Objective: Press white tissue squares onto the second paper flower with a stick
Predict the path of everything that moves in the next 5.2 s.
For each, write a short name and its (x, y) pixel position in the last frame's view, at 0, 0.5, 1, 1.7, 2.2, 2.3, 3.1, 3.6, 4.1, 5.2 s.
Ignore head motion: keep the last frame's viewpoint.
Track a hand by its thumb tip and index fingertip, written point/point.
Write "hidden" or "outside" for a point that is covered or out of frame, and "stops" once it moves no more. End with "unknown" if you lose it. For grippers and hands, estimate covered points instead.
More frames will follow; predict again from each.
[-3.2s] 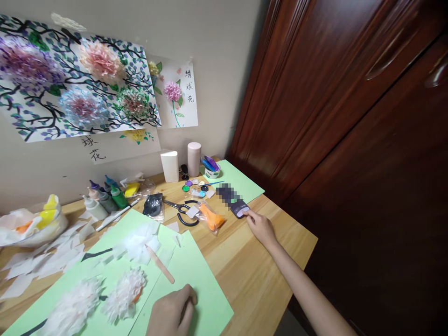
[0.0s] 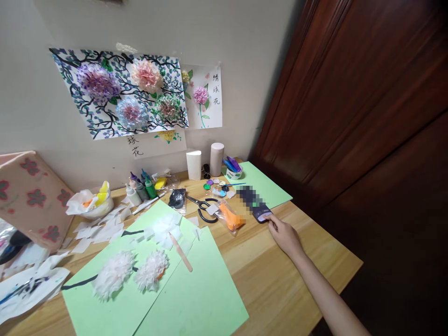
right hand: (271, 223)/(264, 219) (271, 222)/(264, 218) (273, 222)/(263, 217) (273, 223)/(263, 217) (272, 222)/(263, 216) (273, 222)/(263, 216) (278, 197)/(271, 193) (276, 196)/(266, 198) stops

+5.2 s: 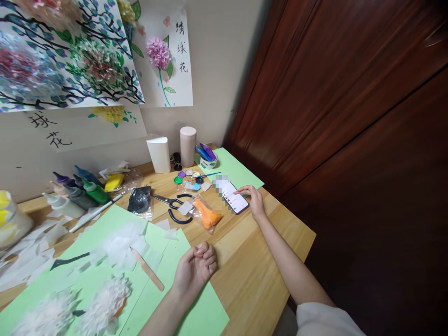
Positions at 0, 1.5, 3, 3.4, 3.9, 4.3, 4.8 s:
right hand: (251, 185)/(239, 191) (242, 188)/(239, 191) (249, 186)/(245, 202) (245, 187)/(234, 195) (237, 190)/(228, 189) (244, 187)/(231, 190) (247, 185)/(235, 186)

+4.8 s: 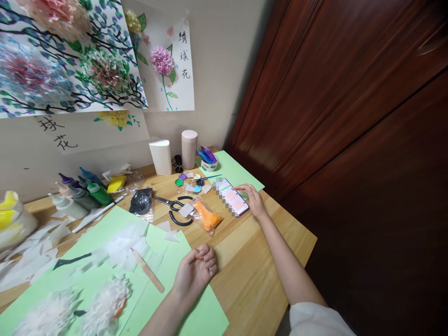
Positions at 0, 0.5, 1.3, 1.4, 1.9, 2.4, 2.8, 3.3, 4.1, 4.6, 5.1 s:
right hand: (248, 187)/(235, 188) (242, 206)/(239, 193) (238, 191)/(233, 186) (239, 191)/(232, 187) (234, 195)/(228, 190) (230, 196)/(228, 185) (233, 193)/(230, 190) (234, 195)/(229, 191) (231, 194)/(228, 186) (247, 194)/(239, 200) (233, 198)/(229, 189)

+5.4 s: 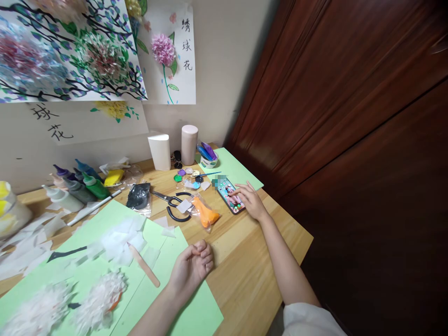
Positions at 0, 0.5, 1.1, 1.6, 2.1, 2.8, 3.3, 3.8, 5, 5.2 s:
right hand: (237, 193)/(231, 194) (238, 198)/(243, 193) (240, 190)/(236, 189) (243, 199)/(239, 205) (244, 203)/(242, 212) (246, 204)/(249, 216) (244, 201)/(236, 202) (247, 200)/(240, 201) (248, 203)/(245, 210) (246, 203)/(239, 206)

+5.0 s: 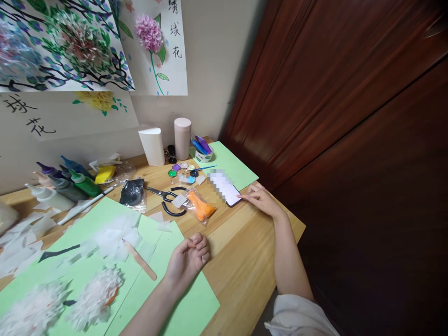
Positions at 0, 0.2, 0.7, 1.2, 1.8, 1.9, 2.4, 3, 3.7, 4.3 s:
right hand: (243, 196)/(240, 203) (240, 196)/(235, 199) (240, 190)/(236, 182) (237, 199)/(234, 187) (227, 183)/(221, 179) (229, 183)/(222, 181) (230, 185)/(220, 186) (219, 189)/(215, 180) (237, 185)/(232, 182) (240, 193)/(235, 181)

